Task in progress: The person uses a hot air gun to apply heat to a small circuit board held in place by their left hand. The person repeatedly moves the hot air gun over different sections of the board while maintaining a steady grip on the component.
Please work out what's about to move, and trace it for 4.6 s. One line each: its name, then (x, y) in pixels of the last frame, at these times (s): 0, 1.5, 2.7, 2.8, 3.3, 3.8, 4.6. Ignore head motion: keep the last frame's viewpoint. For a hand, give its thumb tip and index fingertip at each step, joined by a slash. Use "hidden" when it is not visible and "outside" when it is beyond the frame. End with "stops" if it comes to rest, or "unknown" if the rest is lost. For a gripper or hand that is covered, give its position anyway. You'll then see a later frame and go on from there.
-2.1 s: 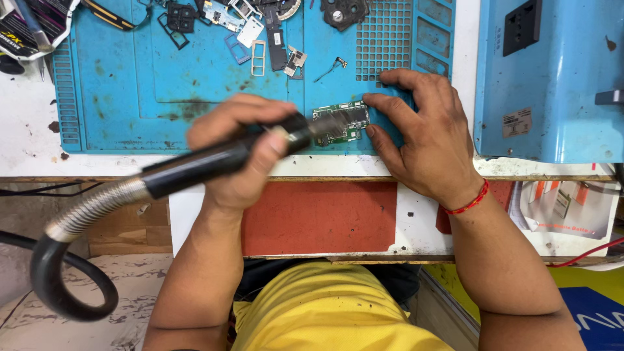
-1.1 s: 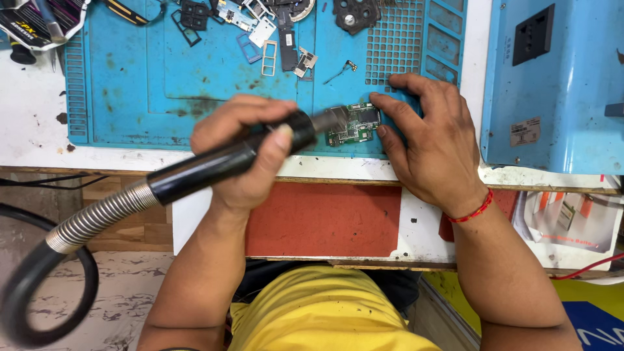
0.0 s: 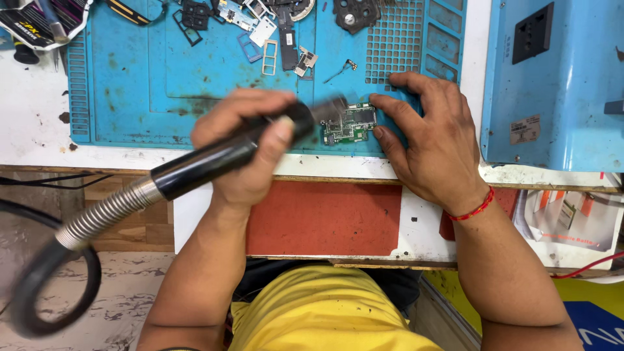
black hot air gun: (226, 156) (238, 169) (229, 158) (227, 160) (230, 162) (222, 155) (224, 151)
small green circuit board: (349, 123) (350, 118) (347, 116) (349, 116) (348, 107) (349, 109) (349, 123)
left hand: (288, 132)/(284, 115) (301, 153)/(296, 132) (291, 143)/(293, 128) (287, 136)/(283, 119) (292, 143)/(289, 126) (282, 126)/(278, 114) (284, 121)/(277, 99)

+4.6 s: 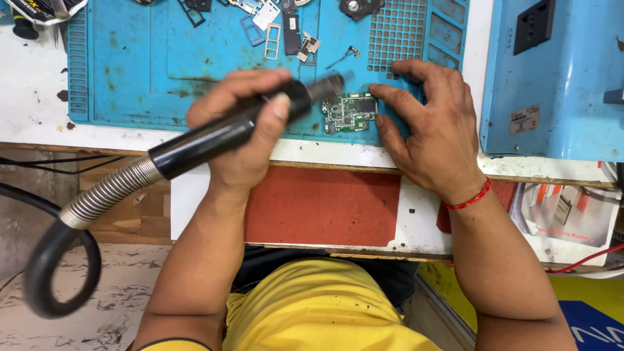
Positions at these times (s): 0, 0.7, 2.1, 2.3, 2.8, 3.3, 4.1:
left hand: (286, 104)/(279, 82) (291, 108)/(284, 87) (293, 112)/(286, 92) (300, 119)/(295, 98) (307, 126)/(302, 102) (298, 120)/(293, 95) (288, 118)/(286, 106)
right hand: (382, 122)/(375, 90) (380, 120)/(376, 90) (379, 119)/(375, 88) (379, 119)/(377, 88) (381, 120)/(375, 88) (379, 120)/(375, 89) (369, 128)/(379, 86)

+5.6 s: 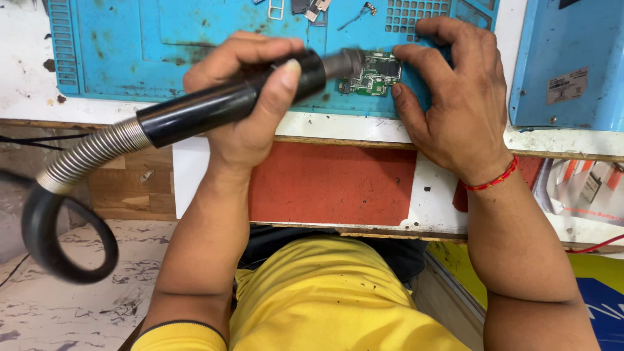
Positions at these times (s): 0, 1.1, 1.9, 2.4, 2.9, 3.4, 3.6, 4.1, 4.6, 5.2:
black hot air gun: (224, 102) (234, 108) (229, 102) (227, 102) (239, 112) (232, 109) (239, 117) (234, 106) (240, 114) (235, 104)
left hand: (300, 80)/(294, 58) (303, 86)/(297, 66) (289, 66)/(285, 52) (295, 77)/(292, 62) (310, 101)/(307, 80) (298, 81)/(292, 64) (312, 99)/(306, 75) (306, 82)/(301, 59) (306, 92)/(301, 69) (305, 79)/(297, 52)
right hand: (402, 91)/(404, 58) (395, 90)/(400, 59) (396, 88)/(400, 53) (395, 90)/(402, 50) (395, 90)/(399, 50) (395, 89)/(399, 51) (396, 90)/(401, 57) (394, 91)/(399, 58) (395, 91)/(400, 58) outside

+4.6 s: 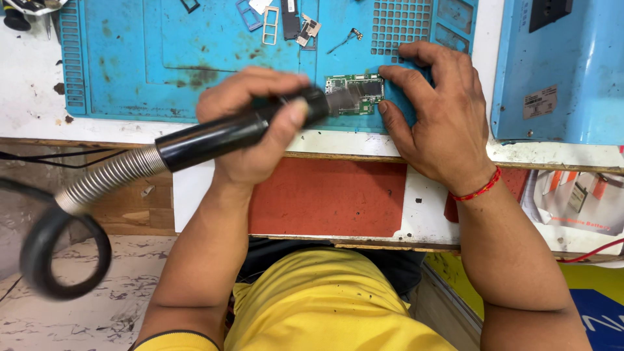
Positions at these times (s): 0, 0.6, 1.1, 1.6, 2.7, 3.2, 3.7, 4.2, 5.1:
black hot air gun: (236, 132) (231, 122) (229, 125) (221, 119) (216, 115) (223, 120) (236, 125) (226, 125) (218, 115)
left hand: (298, 111)/(293, 89) (296, 98)/(289, 74) (298, 101)/(290, 76) (278, 87)/(279, 74) (283, 88)/(280, 73) (288, 92)/(283, 78) (300, 103)/(292, 78) (283, 89)/(279, 76) (283, 87)/(279, 76)
right hand: (384, 107)/(387, 78) outside outside (403, 96)/(400, 76) (389, 96)/(384, 67) (390, 97)/(387, 67) (390, 95)/(387, 65) (381, 94)/(382, 60) (379, 94)/(380, 61)

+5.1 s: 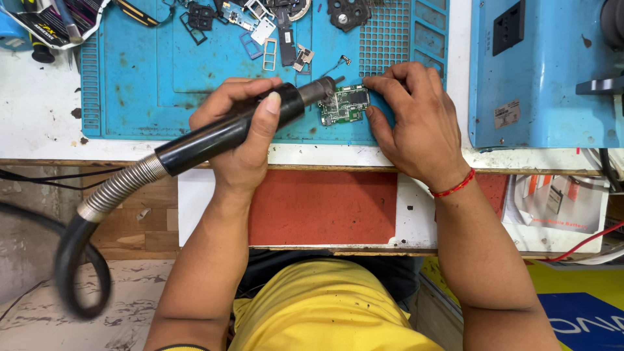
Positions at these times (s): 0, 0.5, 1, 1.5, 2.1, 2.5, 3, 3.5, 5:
black hot air gun: (224, 133) (234, 134) (242, 145) (239, 138) (246, 133) (251, 141) (236, 135) (240, 137) (244, 141)
left hand: (283, 107)/(279, 97) (288, 112)/(283, 100) (299, 131)/(294, 113) (284, 111)/(279, 94) (293, 112)/(291, 98) (300, 117)/(295, 103) (281, 109)/(279, 97) (293, 112)/(288, 100) (289, 110)/(287, 100)

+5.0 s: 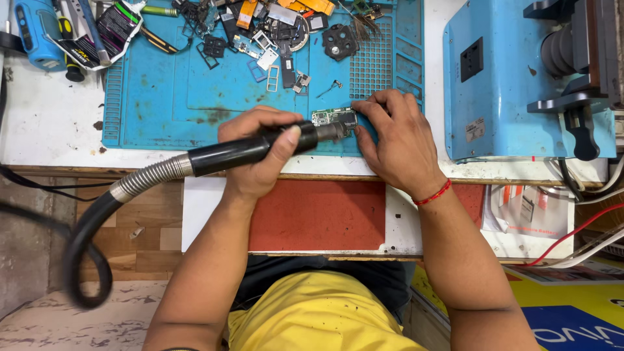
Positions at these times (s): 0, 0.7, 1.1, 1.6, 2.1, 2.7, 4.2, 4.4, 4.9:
black hot air gun: (248, 151) (244, 151) (246, 150) (231, 144) (238, 147) (234, 149) (250, 150) (247, 149) (242, 150)

